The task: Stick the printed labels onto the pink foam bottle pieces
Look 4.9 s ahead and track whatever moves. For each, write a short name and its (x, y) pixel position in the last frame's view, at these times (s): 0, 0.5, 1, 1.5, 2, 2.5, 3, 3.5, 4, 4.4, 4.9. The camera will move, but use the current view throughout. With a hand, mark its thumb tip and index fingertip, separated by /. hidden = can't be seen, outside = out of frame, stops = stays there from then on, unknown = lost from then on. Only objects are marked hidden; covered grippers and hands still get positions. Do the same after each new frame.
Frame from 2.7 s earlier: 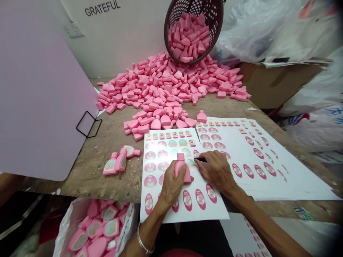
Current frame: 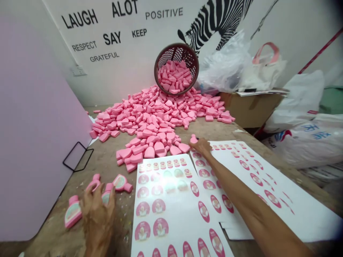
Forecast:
black tweezers: (197, 139) (196, 192) (192, 181) (195, 182) (197, 184) (192, 202) (191, 205) (189, 203) (186, 200) (186, 188) (198, 157)
pink foam bottle piece: (193, 141) (172, 210) (173, 198) (173, 197) (172, 197) (164, 209) (162, 212) (161, 211) (159, 212) (164, 221) (123, 207)
left hand: (115, 189)/(111, 183) (174, 197)/(177, 196) (179, 186)/(178, 187) (178, 186)/(177, 187) (179, 186)/(177, 186) (151, 188)/(172, 189) (151, 190)/(174, 192) (151, 190)/(173, 191) (170, 207)/(171, 195) (172, 214)/(175, 200) (123, 199)/(126, 201)
right hand: (190, 142)/(198, 140) (186, 198)/(186, 186) (191, 180)/(191, 182) (192, 181)/(193, 183) (191, 183)/(196, 184) (177, 201)/(174, 195) (176, 202)/(174, 198) (175, 201)/(173, 198) (177, 199)/(176, 192) (169, 199)/(173, 179) (189, 158)/(192, 156)

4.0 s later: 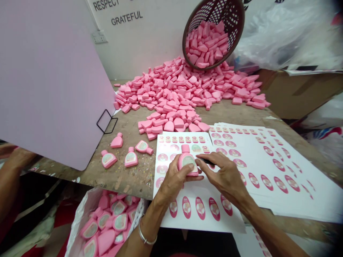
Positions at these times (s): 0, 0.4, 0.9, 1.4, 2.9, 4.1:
black tweezers: (207, 162) (208, 154) (220, 134) (214, 121) (197, 156) (196, 159)
pink foam bottle piece: (188, 162) (191, 168) (151, 160) (137, 161) stops
pink foam bottle piece: (204, 126) (204, 126) (204, 126) (204, 124) (179, 160) (179, 159)
left hand: (195, 162)/(194, 157) (197, 167)/(198, 160) (150, 154)/(151, 158) (152, 147)/(154, 146) (184, 153)/(182, 156) (168, 150)/(183, 154)
right hand: (200, 160)/(198, 156) (191, 159)/(194, 147) (211, 133)/(213, 133) (204, 122)/(214, 125) (192, 156)/(196, 156) (186, 158)/(184, 157)

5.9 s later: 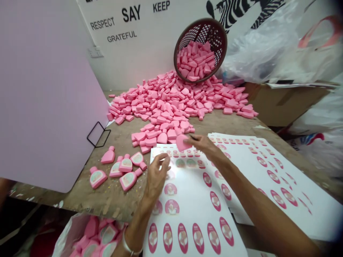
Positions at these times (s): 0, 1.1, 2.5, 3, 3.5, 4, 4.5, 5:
black tweezers: hidden (202, 161) (203, 157) (204, 163) (193, 129) (198, 156) (190, 164) (189, 162)
pink foam bottle piece: hidden (186, 164) (184, 171) (171, 174) (122, 166) (131, 152) stops
pink foam bottle piece: hidden hidden hidden hidden (189, 129) (183, 178) (169, 171) (169, 171)
left hand: (168, 158)/(169, 158) (192, 157)/(189, 159) (192, 176)/(191, 167) (166, 166)/(174, 170) (127, 160)/(124, 156) (187, 171)/(189, 175) (176, 166)/(172, 166) (177, 166)/(173, 166)

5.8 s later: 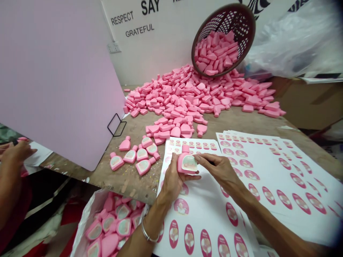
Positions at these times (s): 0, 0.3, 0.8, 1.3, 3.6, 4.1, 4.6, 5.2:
black tweezers: (208, 161) (207, 161) (205, 160) (204, 159) (214, 181) (212, 164) (192, 159) (193, 160)
pink foam bottle piece: (188, 161) (187, 162) (186, 161) (185, 160) (142, 179) stops
pink foam bottle piece: (202, 129) (202, 129) (202, 129) (202, 129) (200, 197) (186, 184) (175, 164) (176, 164)
left hand: (178, 152)/(190, 155) (177, 152)/(191, 155) (175, 152)/(191, 154) (177, 152)/(189, 152) (202, 203)/(203, 210) (190, 176)/(190, 180) (179, 156)/(178, 160) (179, 157)/(179, 160)
right hand: (196, 158)/(192, 157) (195, 159)/(191, 157) (194, 158)/(191, 157) (192, 157)/(190, 158) (203, 192)/(202, 182) (207, 162)/(208, 166) (190, 158)/(191, 160) (191, 159)/(192, 162)

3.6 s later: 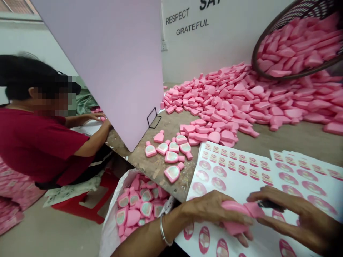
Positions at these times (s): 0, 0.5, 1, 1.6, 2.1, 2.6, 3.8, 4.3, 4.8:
black tweezers: (270, 205) (265, 184) (235, 170) (236, 172) (237, 171) (295, 182) outside (255, 167) (257, 167)
pink foam bottle piece: (240, 215) (228, 194) (216, 168) (216, 168) (216, 168) (225, 169) (231, 178) (236, 166) (236, 165)
printed label sheet: (238, 200) (238, 200) (238, 200) (238, 200) (238, 200) (244, 211) outside outside outside
left hand: (257, 222)/(254, 230) (238, 187)/(232, 192) (223, 162)/(220, 166) (224, 163)/(220, 166) (219, 163)/(218, 167) (229, 163)/(229, 169) (238, 171)/(231, 175) (243, 159)/(237, 162) (244, 159)/(238, 162)
right hand: (252, 211)/(248, 199) (258, 179)/(257, 185) (232, 168)/(232, 170) (233, 170)/(234, 173) (229, 167)/(234, 170) (283, 174)/(286, 178) outside (254, 166)/(252, 167) (247, 162)/(253, 166)

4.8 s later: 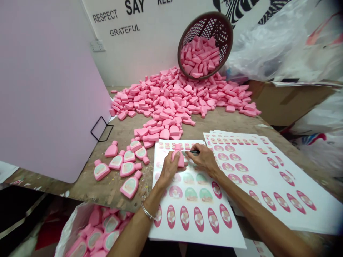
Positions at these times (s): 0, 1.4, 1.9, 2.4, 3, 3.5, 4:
black tweezers: (193, 152) (197, 165) (193, 154) (205, 153) (180, 131) (200, 160) (206, 153)
pink foam bottle piece: (178, 158) (178, 166) (180, 170) (159, 171) (140, 172) stops
pink foam bottle piece: hidden hidden hidden (175, 138) (176, 133) (181, 168) (190, 158)
left hand: (182, 151)/(181, 153) (175, 159)/(184, 159) (185, 171)/(185, 162) unknown
right hand: (187, 150)/(192, 152) (185, 162)/(183, 161) (180, 161)/(184, 151) (194, 152)/(195, 150) (169, 137)/(178, 133) (197, 158)/(198, 160) (204, 152)/(204, 154)

